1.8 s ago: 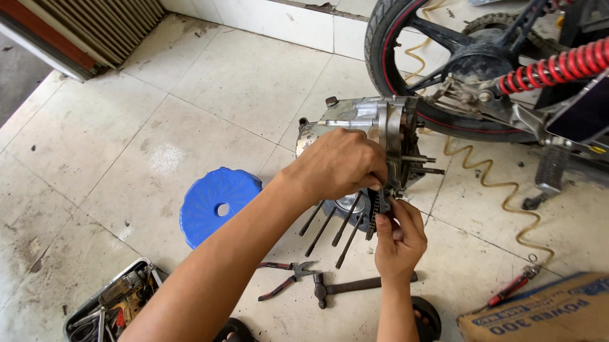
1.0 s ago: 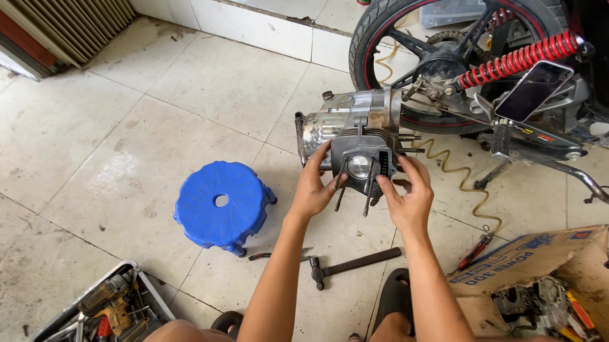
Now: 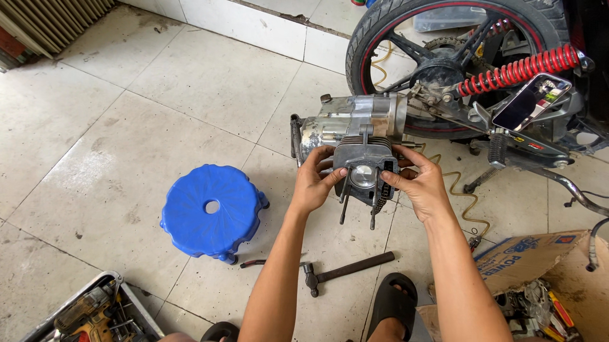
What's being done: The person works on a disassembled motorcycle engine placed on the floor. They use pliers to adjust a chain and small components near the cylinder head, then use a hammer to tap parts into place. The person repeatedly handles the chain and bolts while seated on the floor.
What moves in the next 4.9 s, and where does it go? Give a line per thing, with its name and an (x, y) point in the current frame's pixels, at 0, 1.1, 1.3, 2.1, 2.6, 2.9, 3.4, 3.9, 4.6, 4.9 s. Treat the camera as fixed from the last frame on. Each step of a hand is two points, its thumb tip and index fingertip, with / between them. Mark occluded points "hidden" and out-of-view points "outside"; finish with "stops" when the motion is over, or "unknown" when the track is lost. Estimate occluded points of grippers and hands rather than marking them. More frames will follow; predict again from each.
left hand: (347, 171)/(335, 149) (365, 162)/(359, 135) (366, 163)/(359, 135) (348, 184)/(336, 147) (348, 185)/(336, 148) (350, 193)/(337, 147) (368, 190)/(331, 147) (370, 190)/(330, 148) (375, 204)/(330, 150) (376, 204)/(329, 152)
right hand: (378, 171)/(394, 142) (380, 164)/(391, 144) (379, 165)/(391, 145) (377, 185)/(394, 143) (385, 190)/(395, 145) (385, 189)/(396, 146) (383, 182)/(397, 144) (383, 176)/(398, 144) (384, 191)/(398, 151) (391, 187)/(402, 158)

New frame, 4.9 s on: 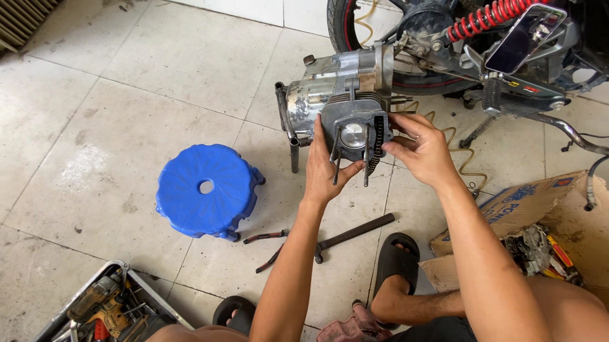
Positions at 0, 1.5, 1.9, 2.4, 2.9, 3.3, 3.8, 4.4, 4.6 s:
motorcycle engine with cylinder block: (346, 105) (339, 107) (333, 105) (333, 103) (334, 99) stops
metal timing chain: (376, 154) (376, 154) (376, 154) (310, 155) (316, 153) (315, 153) (298, 160) (290, 143) (288, 137)
left hand: (368, 165)/(315, 115) (274, 146)/(258, 125) (305, 163)/(288, 148) (309, 154)/(306, 134) (304, 163)/(307, 130) (301, 159)/(306, 131) (304, 163)/(296, 160) (291, 145)/(284, 144) (287, 137)/(278, 134)
right hand: (383, 145)/(392, 114) (317, 171)/(325, 142) (334, 145)/(338, 128) (360, 134)/(368, 118) (354, 137)/(358, 125) (355, 138)/(358, 127) (355, 138)/(357, 129) (354, 142)/(358, 130) (315, 147)/(311, 133)

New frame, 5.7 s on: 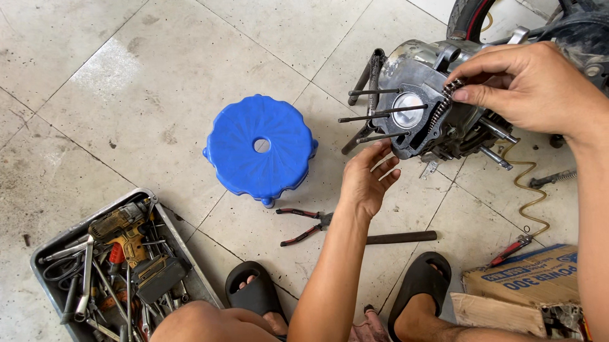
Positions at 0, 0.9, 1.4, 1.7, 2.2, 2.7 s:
metal timing chain: (441, 106) (420, 108) (398, 130) (396, 131) (408, 127) (415, 121)
left hand: (380, 144)/(389, 142) (397, 146)/(388, 131) (390, 145)/(385, 132) (401, 141)/(383, 130) (430, 170)/(402, 137) (426, 196)/(420, 179)
right hand: (455, 98)/(447, 82) (423, 118)/(414, 100) (413, 132)/(398, 121) (413, 133)/(398, 123) (418, 129)/(402, 117) (420, 128)/(407, 112)

